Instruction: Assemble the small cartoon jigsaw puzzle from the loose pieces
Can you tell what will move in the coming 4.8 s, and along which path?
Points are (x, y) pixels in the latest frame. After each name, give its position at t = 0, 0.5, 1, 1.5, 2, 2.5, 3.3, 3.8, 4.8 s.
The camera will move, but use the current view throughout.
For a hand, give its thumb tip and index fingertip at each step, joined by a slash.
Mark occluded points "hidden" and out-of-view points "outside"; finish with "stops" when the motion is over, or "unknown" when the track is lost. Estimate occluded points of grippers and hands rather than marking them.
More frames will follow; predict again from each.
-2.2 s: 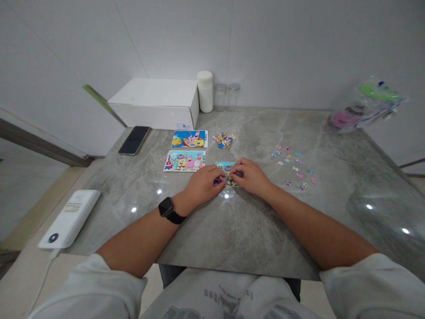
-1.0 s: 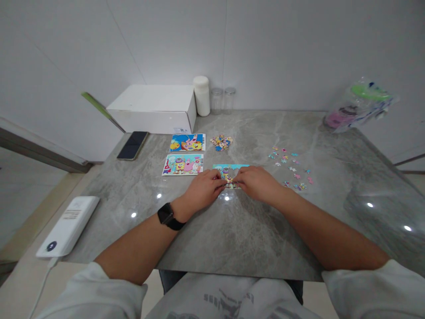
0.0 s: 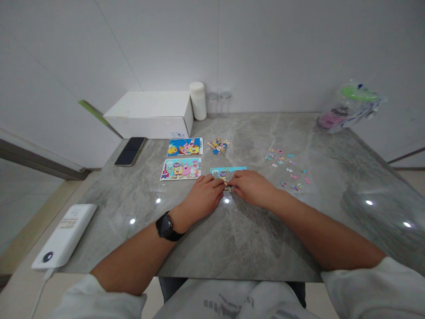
small pale pink puzzle piece: hidden hidden hidden hidden hidden (272, 153) (232, 168) (225, 177) (223, 178)
left hand: (223, 194)/(226, 188) (223, 193)/(229, 185) (220, 181)/(223, 181) (217, 175)/(218, 180) (218, 178)/(221, 183) (220, 179)/(222, 185) (221, 179)/(222, 179) (224, 180)/(221, 185) (222, 179)/(223, 183)
right hand: (233, 189)/(229, 188) (233, 191)/(228, 187) (294, 139)/(288, 137) (282, 145)/(280, 145) (273, 151)/(272, 151) (272, 153)/(273, 153) (230, 175)/(231, 172) (227, 176)/(227, 176) (273, 161)/(273, 163)

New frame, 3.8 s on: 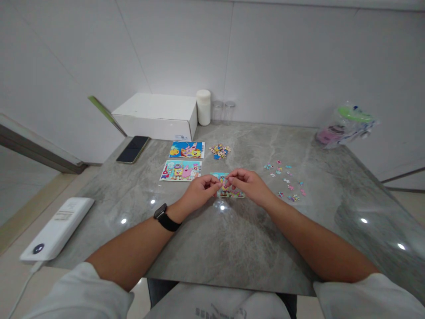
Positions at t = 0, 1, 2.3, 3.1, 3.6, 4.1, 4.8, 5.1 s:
small pale pink puzzle piece: (224, 182) (222, 183) (216, 180) (221, 180) stops
small pink patterned puzzle piece: hidden hidden (280, 165) (226, 178) (224, 181) stops
right hand: (226, 181)/(227, 181) (271, 171)/(271, 172) (283, 171)/(281, 170) (230, 178)/(229, 178) (227, 183)/(224, 182) (228, 182)/(225, 183) (226, 185)/(223, 184) (225, 186)/(222, 185)

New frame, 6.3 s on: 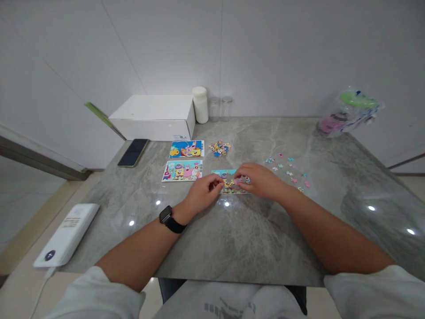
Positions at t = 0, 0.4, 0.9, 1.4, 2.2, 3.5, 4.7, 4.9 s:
small pale pink puzzle piece: (223, 182) (227, 185) (229, 185) (230, 186) (232, 186) hidden hidden hidden
left hand: (223, 185)/(224, 187) (224, 192)/(230, 188) (224, 192)/(233, 189) (223, 192)/(233, 189) (225, 195)/(235, 190) (223, 193)/(223, 173) (221, 182)/(222, 172) (214, 173)/(215, 174)
right hand: (236, 183)/(234, 181) (237, 185)/(236, 183) (236, 187)/(235, 185) (236, 187)/(235, 185) (235, 186)/(234, 186) (251, 192)/(239, 172) (250, 189)/(240, 173) (259, 175)/(251, 158)

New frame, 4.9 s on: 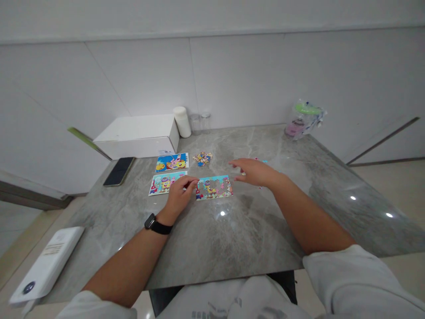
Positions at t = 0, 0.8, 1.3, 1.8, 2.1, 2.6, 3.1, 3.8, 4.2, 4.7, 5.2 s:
small pink and turquoise puzzle piece: hidden hidden hidden hidden hidden (263, 172) (242, 156) (210, 175) (211, 177) (214, 176) (226, 175)
left hand: (196, 182)/(198, 182) (207, 150)/(210, 159) (213, 151)/(214, 156) (200, 148)/(202, 153) (184, 152)/(191, 160) (187, 167)/(192, 176) (195, 172)/(198, 178) (213, 180)/(212, 182) (212, 181)/(211, 185) (213, 182)/(213, 188) (224, 205)/(228, 195)
right hand: (236, 178)/(228, 164) (218, 203)/(210, 203) (228, 202)/(215, 193) (259, 172)/(252, 171) (267, 172)/(265, 170) (266, 174)/(263, 175) (244, 159)/(244, 159) (210, 177)/(212, 175) (210, 176)/(212, 176) (213, 175)/(217, 176) (226, 176)/(228, 177)

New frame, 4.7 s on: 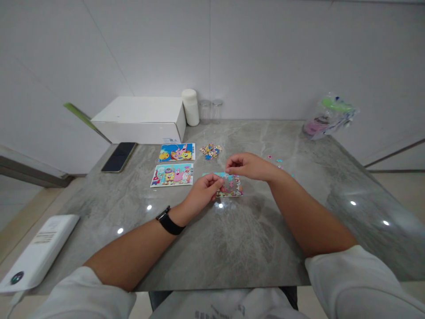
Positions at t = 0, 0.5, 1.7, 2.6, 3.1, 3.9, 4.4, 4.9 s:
small pink and turquoise puzzle piece: (226, 174) (236, 173) (233, 176) (235, 179) (234, 177) (222, 174) (225, 179) (232, 174)
left hand: (225, 181)/(222, 187) (234, 207)/(239, 195) (234, 204)/(235, 188) (233, 203)/(235, 188) (233, 201)/(235, 193) (220, 180)/(218, 183) (222, 180)/(221, 184) (222, 183)/(223, 186)
right hand: (225, 173)/(228, 173) (237, 173)/(238, 174) (234, 176)/(236, 177) (235, 181)/(238, 181) (234, 179)/(238, 180) (223, 173)/(226, 175) (225, 182)/(226, 181) (234, 176)/(230, 176)

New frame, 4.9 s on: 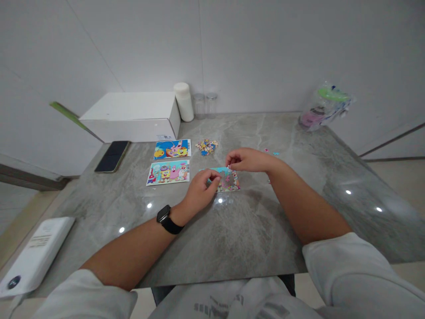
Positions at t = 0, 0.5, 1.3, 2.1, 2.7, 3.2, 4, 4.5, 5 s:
small pink and turquoise puzzle piece: (228, 168) (230, 177) (230, 178) hidden hidden hidden hidden hidden hidden
small pink puzzle piece: hidden hidden hidden hidden (291, 176) (291, 176) (293, 173) (280, 172) (229, 171)
left hand: (219, 179)/(220, 181) (232, 203)/(237, 201) (232, 204)/(236, 199) (232, 207)/(238, 196) (232, 202)/(239, 199) (232, 203)/(238, 200) (232, 206)/(236, 205) (232, 212)/(234, 213) (215, 177)/(215, 179)
right hand: (231, 171)/(227, 171) (234, 180)/(230, 181) (234, 180)/(229, 180) (239, 171)/(236, 170) (272, 139)/(271, 138) (294, 165)/(293, 165) (291, 177)/(291, 176) (278, 168)/(278, 168) (227, 171)/(230, 169)

